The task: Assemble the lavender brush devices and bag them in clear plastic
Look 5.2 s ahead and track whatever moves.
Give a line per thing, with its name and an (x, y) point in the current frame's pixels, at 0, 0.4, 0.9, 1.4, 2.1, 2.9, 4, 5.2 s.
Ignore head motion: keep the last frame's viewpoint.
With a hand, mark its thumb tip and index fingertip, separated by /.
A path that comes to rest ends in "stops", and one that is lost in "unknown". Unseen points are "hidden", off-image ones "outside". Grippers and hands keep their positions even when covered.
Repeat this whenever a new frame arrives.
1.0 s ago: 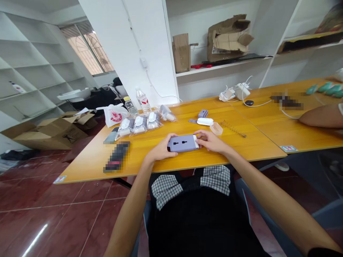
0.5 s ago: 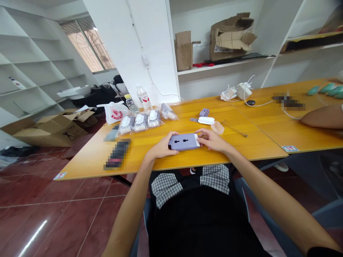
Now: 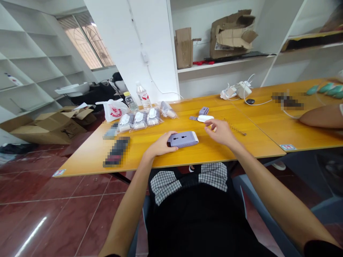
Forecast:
translucent plastic cap: (216, 127) (214, 129) (202, 129) (200, 132) (204, 130) (201, 134) (199, 136) (198, 138)
right hand: (206, 129)/(204, 125) (214, 130)/(214, 129) (203, 137)/(208, 138) (203, 138)/(202, 133) (206, 136)/(201, 128) (202, 140)/(196, 132) (200, 142)/(196, 133) (198, 146)/(193, 131)

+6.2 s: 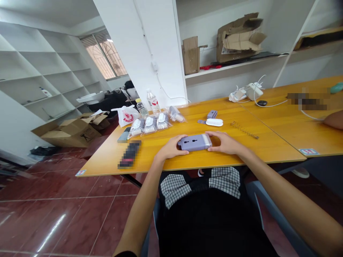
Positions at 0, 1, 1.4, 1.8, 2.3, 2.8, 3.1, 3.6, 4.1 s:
lavender brush device body: (193, 143) (193, 143) (193, 141) (194, 139) (196, 137) (195, 138) (192, 135) stops
translucent plastic cap: (207, 141) (207, 139) (207, 138) (208, 136) (211, 134) (208, 136) (205, 134) stops
left hand: (189, 154)/(188, 137) (188, 153)/(188, 137) (188, 153)/(187, 136) (189, 152)/(188, 134) (189, 150)/(191, 133) (188, 148)/(187, 131) (184, 142)/(178, 130) (184, 144)/(181, 136) unknown
right hand: (208, 149)/(203, 133) (207, 149)/(203, 133) (205, 148)/(201, 132) (205, 146)/(202, 129) (208, 144)/(204, 129) (206, 144)/(204, 128) (210, 139)/(204, 138) stops

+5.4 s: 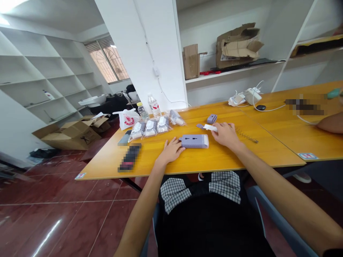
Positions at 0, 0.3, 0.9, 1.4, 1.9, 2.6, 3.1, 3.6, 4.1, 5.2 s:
lavender brush device body: (193, 141) (193, 141) (194, 143) (201, 147) (199, 148) (199, 148) (198, 148) (198, 148) (198, 148) (197, 145)
translucent plastic cap: (206, 141) (206, 141) (206, 143) (214, 145) (212, 145) (212, 145) (211, 145) (211, 145) (211, 144) hidden
white oval brush head: (211, 128) (209, 130) (203, 135) (199, 139) (194, 141) (194, 143) (193, 143) (193, 143) (195, 143) (194, 140)
left hand: (183, 149)/(186, 146) (183, 149)/(185, 147) (185, 149)/(186, 139) (190, 153)/(190, 141) (189, 148)/(190, 140) (188, 148)/(189, 141) (187, 149)/(187, 143) (187, 148)/(188, 141) (188, 148)/(186, 140) (188, 144)/(184, 137)
right hand: (212, 132)/(212, 128) (212, 129)/(212, 129) (208, 139)/(208, 135) (207, 142)/(203, 139) (204, 152)/(198, 141) (204, 154)/(198, 140) (204, 153)/(198, 140) (203, 153)/(197, 138) (203, 154)/(197, 135) (198, 151)/(197, 138)

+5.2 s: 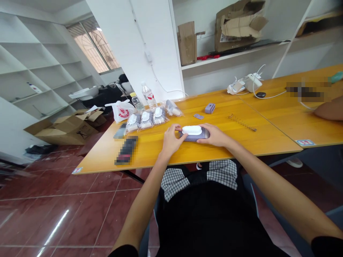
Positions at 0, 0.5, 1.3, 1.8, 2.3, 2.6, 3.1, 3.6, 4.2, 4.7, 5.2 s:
lavender brush device body: (195, 135) (196, 133) (198, 133) (198, 133) (198, 133) (198, 133) (198, 133) (198, 133) (198, 132) (196, 128) (194, 127)
translucent plastic cap: hidden hidden (211, 130) (211, 130) (211, 130) (211, 130) (211, 130) (211, 130) (210, 128) (206, 123) (205, 122)
small flat lavender plate: (198, 116) (198, 116) (198, 116) (198, 116) (198, 116) (198, 116) (198, 116) (198, 116) (213, 121) (215, 137) (206, 138)
right hand: (196, 141)/(194, 129) (197, 140)/(196, 127) (218, 131)/(215, 121) (217, 131)/(215, 123) (218, 130)/(216, 123) (218, 130)/(216, 124) (218, 130)/(215, 124) (214, 127)/(212, 119) (214, 129)/(213, 126) (222, 138)/(219, 141) (230, 125)/(233, 117)

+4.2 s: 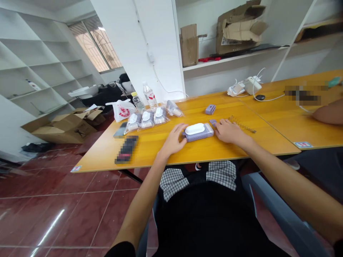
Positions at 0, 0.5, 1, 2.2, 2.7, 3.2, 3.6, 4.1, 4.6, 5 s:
lavender brush device body: (198, 133) (197, 128) stops
translucent plastic cap: (210, 128) (207, 124) stops
small flat lavender plate: (213, 122) (215, 137) (207, 138) (199, 140) (197, 141) (195, 141) (196, 139) stops
long metal spring: (243, 125) (243, 125) (241, 123) (215, 136) (209, 140) (208, 136) (213, 133) (213, 134) stops
left hand: (185, 138)/(188, 126) (187, 135)/(189, 126) (199, 146)/(203, 142) (198, 146)/(200, 139) (199, 145)/(201, 142) (201, 148)/(200, 141) (199, 146)/(198, 136) stops
right hand: (214, 130)/(213, 127) (222, 139)/(219, 141) (230, 126)/(233, 118) (214, 140)/(204, 139) (202, 141)/(198, 142) (195, 145)/(197, 142) (200, 141)/(202, 137) (200, 141)/(203, 139) (202, 143)/(202, 140) (203, 142)/(203, 141)

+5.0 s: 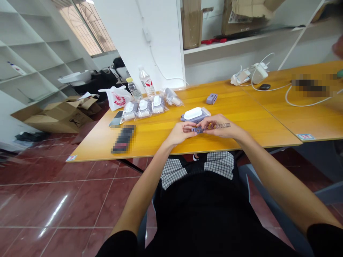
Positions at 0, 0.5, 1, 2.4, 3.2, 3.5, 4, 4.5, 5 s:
left hand: (198, 135)/(197, 127) (198, 135)/(197, 127) (197, 134)/(198, 127) (197, 135)/(199, 128) (198, 134)/(200, 130) (200, 134)/(201, 131) stops

